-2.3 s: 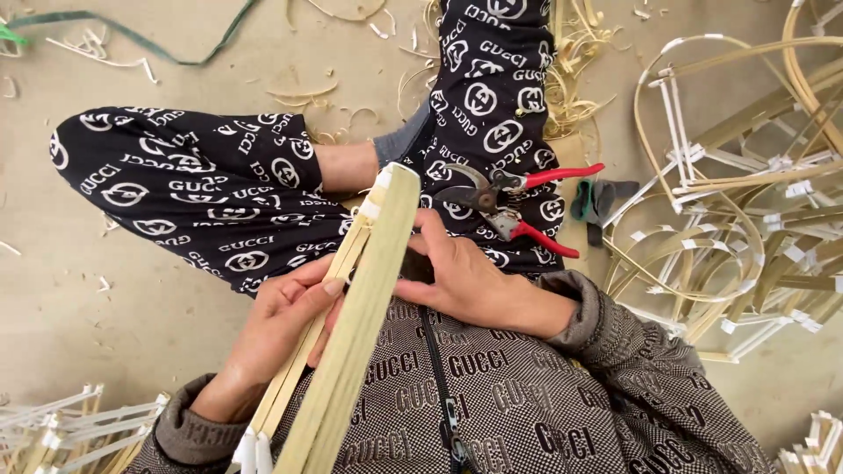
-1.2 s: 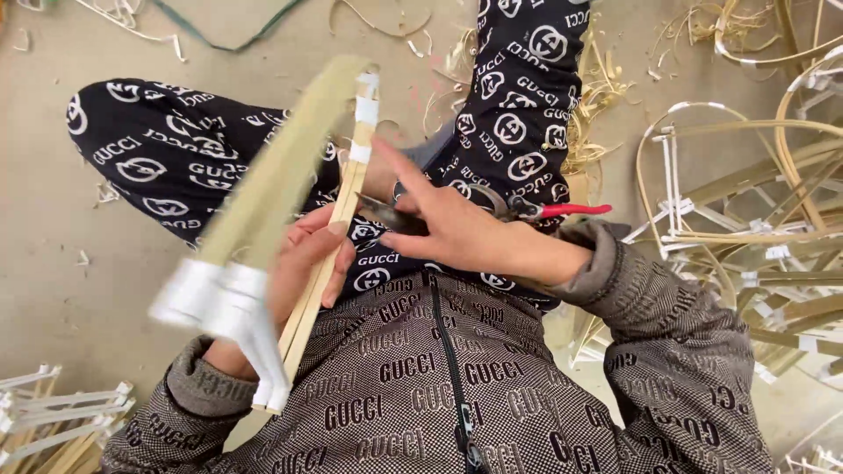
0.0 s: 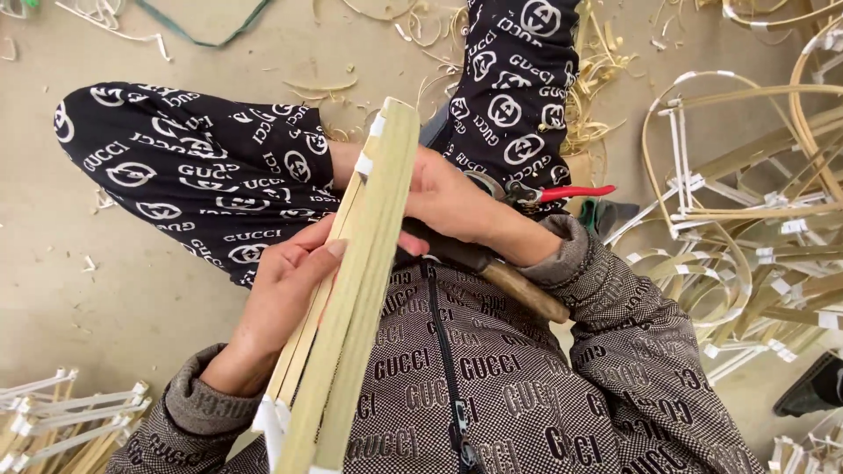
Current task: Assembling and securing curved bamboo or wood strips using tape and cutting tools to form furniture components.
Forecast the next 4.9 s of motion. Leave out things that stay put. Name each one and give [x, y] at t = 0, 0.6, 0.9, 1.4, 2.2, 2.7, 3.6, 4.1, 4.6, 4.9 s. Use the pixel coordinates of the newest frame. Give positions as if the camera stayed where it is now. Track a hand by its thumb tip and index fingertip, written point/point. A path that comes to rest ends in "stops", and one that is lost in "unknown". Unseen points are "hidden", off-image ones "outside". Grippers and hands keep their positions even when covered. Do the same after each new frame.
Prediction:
U-shaped bamboo frame with white taped crossbar: [349, 290] [345, 290] [348, 297] [347, 317] [339, 303] [329, 276] [202, 250] [357, 280] [342, 326] [359, 321]
knife with wooden handle: [474, 259] [462, 270] [472, 275] [473, 276] [462, 278] [466, 270] [473, 257] [465, 285] [455, 297] [458, 300]
left hand: [346, 231]/[375, 204] [334, 238]/[367, 215] [342, 245]/[376, 218] [333, 266]/[360, 238] [341, 255]/[364, 230] [334, 249]/[359, 231] [339, 209]/[356, 190] [360, 212]/[388, 199] [339, 247]/[363, 231] [343, 241]/[361, 222]
right hand: [371, 198]/[368, 190] [364, 209]/[354, 187] [361, 226]/[348, 218] [376, 224]/[376, 230] [373, 228]/[359, 214] [380, 242]/[364, 182] [413, 191]/[375, 184] [379, 228]/[363, 193] [381, 243]/[363, 223] [371, 250]/[357, 214]

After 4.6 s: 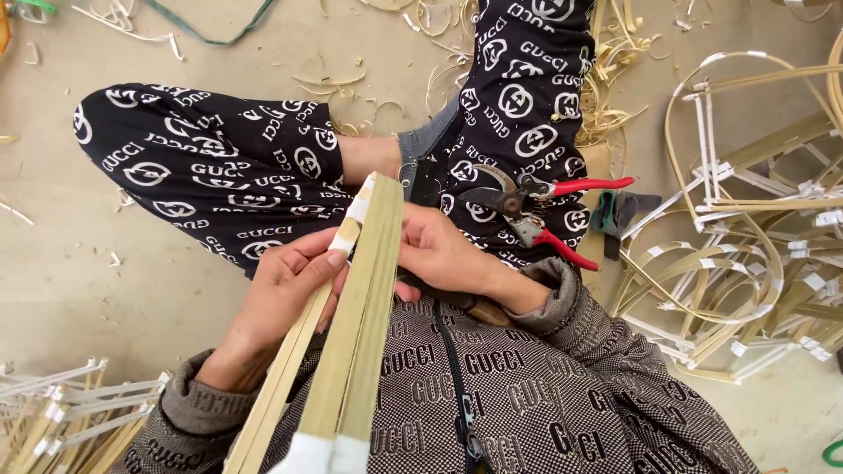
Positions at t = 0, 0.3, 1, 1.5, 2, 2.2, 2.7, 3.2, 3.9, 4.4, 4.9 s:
U-shaped bamboo frame with white taped crossbar: [345, 329] [362, 324] [355, 329] [353, 330] [348, 324] [365, 325] [364, 312] [257, 223] [243, 185] [360, 234] [375, 240]
knife with wooden handle: [458, 299] [460, 301] [462, 298] [467, 299] [465, 299] [466, 299] [464, 298] [468, 287] [474, 272] [474, 290] [468, 287]
left hand: [339, 251]/[365, 234] [344, 246]/[362, 225] [344, 249]/[365, 227] [342, 249]/[366, 233] [342, 245]/[370, 231] [342, 245]/[367, 228] [346, 248]/[366, 229] [342, 247]/[366, 233] [345, 226]/[364, 210] [351, 224]/[368, 209] [350, 225]/[375, 211]
right hand: [382, 246]/[365, 226] [372, 253]/[359, 217] [382, 239]/[364, 208] [385, 242]/[363, 218] [381, 244]/[362, 222] [376, 248]/[357, 227] [383, 255]/[370, 217] [388, 257]/[374, 205] [406, 206]/[371, 192] [387, 237]/[369, 208] [381, 228]/[370, 206]

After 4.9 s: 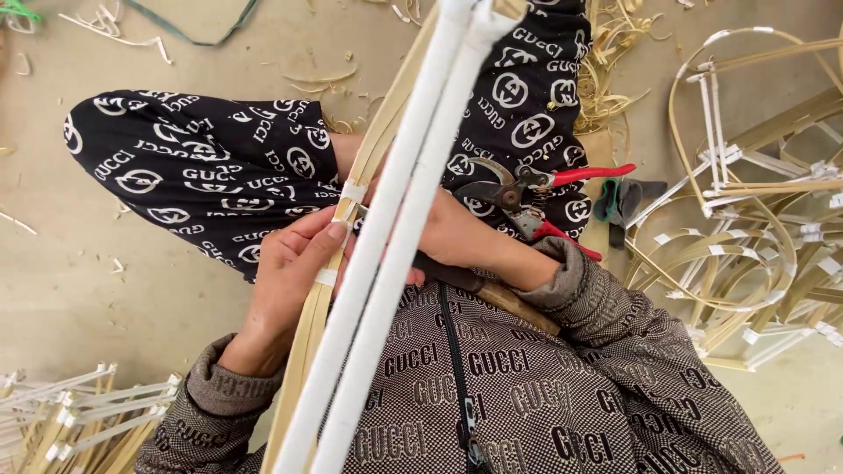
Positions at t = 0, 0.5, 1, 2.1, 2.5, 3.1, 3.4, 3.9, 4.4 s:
U-shaped bamboo frame with white taped crossbar: [369, 237] [306, 236] [322, 198] [384, 250] [388, 264] [393, 250] [393, 257] [400, 225] [390, 199]
knife with wooden handle: [468, 280] [473, 287] [477, 285] [473, 297] [461, 307] [466, 298] [467, 299] [467, 292] [479, 278]
left hand: [342, 222]/[369, 207] [325, 237]/[355, 214] [346, 233]/[361, 219] [355, 234]/[378, 217] [342, 271]/[362, 249] [351, 244]/[370, 226] [351, 250]/[369, 232] [352, 244]/[371, 226] [350, 256]/[368, 240]
right hand: [375, 223]/[364, 202] [381, 233]/[357, 197] [386, 225]/[360, 202] [385, 239]/[366, 225] [384, 253]/[378, 226] [377, 252]/[365, 215] [378, 250]/[367, 224] [390, 261]/[377, 224] [401, 218]/[390, 202]

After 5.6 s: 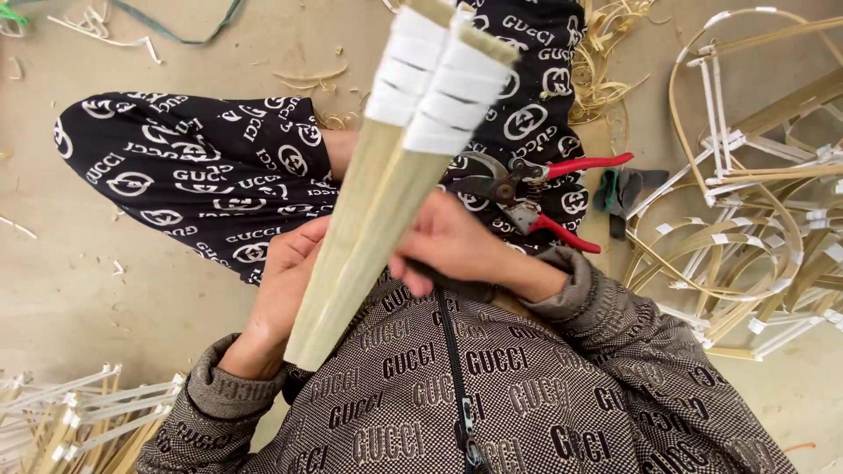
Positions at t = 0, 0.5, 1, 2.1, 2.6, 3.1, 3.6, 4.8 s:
U-shaped bamboo frame with white taped crossbar: [389, 184] [408, 249] [441, 230] [408, 278] [389, 312] [398, 298] [374, 320] [9, 287]
knife with wooden handle: [474, 290] [467, 285] [443, 284] [481, 275] [483, 283] [451, 293] [472, 280] [403, 69]
left hand: [347, 230]/[373, 217] [332, 270]/[354, 254] [333, 251]/[355, 237] [337, 253]/[359, 236] [326, 282]/[348, 265] [331, 268]/[354, 253] [311, 294]/[335, 280] [233, 230]/[256, 202]
right hand: [391, 231]/[383, 214] [388, 234]/[380, 201] [369, 246]/[364, 194] [394, 201]/[398, 166] [395, 219]/[392, 206] [371, 256]/[364, 223] [401, 225]/[387, 220] outside

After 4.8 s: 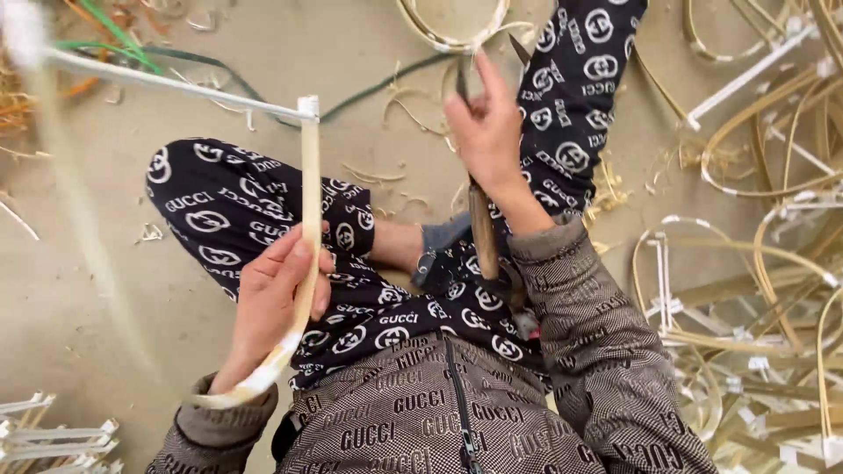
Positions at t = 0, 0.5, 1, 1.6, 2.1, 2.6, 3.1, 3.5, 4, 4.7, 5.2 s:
U-shaped bamboo frame with white taped crossbar: [198, 217] [365, 157] [433, 183] [422, 200] outside hidden hidden hidden hidden hidden hidden
knife with wooden handle: [474, 178] [409, 200] stops
U-shaped bamboo frame with white taped crossbar: [454, 18] [454, 18] [454, 18] [454, 18] [454, 18] outside [435, 152] [444, 157] [366, 179] [345, 259] [358, 253]
left hand: [303, 246]/[328, 231] [276, 207]/[269, 170] [363, 279]/[369, 246] [369, 171]/[387, 161] [388, 9]/[391, 3] [356, 29]/[364, 26] [376, 291]/[382, 246] [382, 310]/[384, 274] [273, 159]/[239, 92] [331, 143]/[340, 117] [340, 149]/[341, 119]
right hand: [436, 110]/[466, 59] [431, 174]/[419, 133] [490, 152]/[468, 135] [489, 171]/[475, 170] [763, 95]/[736, 82] [530, 146]/[512, 129] [472, 155]/[454, 129] [476, 163]/[455, 148] [460, 246]/[456, 217] [363, 391]/[364, 363] [365, 376]/[368, 353]

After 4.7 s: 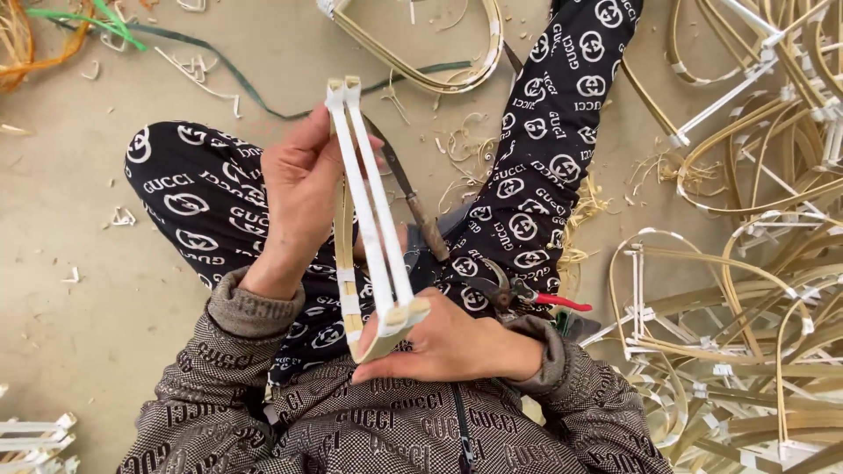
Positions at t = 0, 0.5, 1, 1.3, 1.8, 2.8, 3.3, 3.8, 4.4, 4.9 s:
U-shaped bamboo frame with white taped crossbar: [369, 237] [390, 231] [727, 107] hidden hidden hidden hidden hidden hidden hidden
U-shaped bamboo frame with white taped crossbar: [421, 37] [421, 37] [421, 37] [421, 37] [334, 58] [295, 136] [341, 203] [376, 181] [408, 211] [398, 219]
U-shaped bamboo frame with white taped crossbar: outside outside outside outside [343, 39] [406, 98] stops
left hand: [345, 129]/[356, 105] [347, 139]/[351, 109] [347, 93]/[347, 80] [368, 35]/[355, 43] [270, 90]/[257, 71] [270, 178]/[220, 102] [297, 199]/[307, 115] [260, 135]/[254, 85] [320, 124]/[335, 94] [348, 137]/[351, 97]
right hand: [366, 382]/[366, 355] [368, 367]/[369, 345] [649, 152]/[664, 118] [690, 154]/[703, 122] [525, 170]/[525, 132] [444, 153]/[452, 102] [388, 149]/[385, 126] [467, 197]/[472, 168] [452, 318]/[481, 265] [429, 348]/[449, 301]

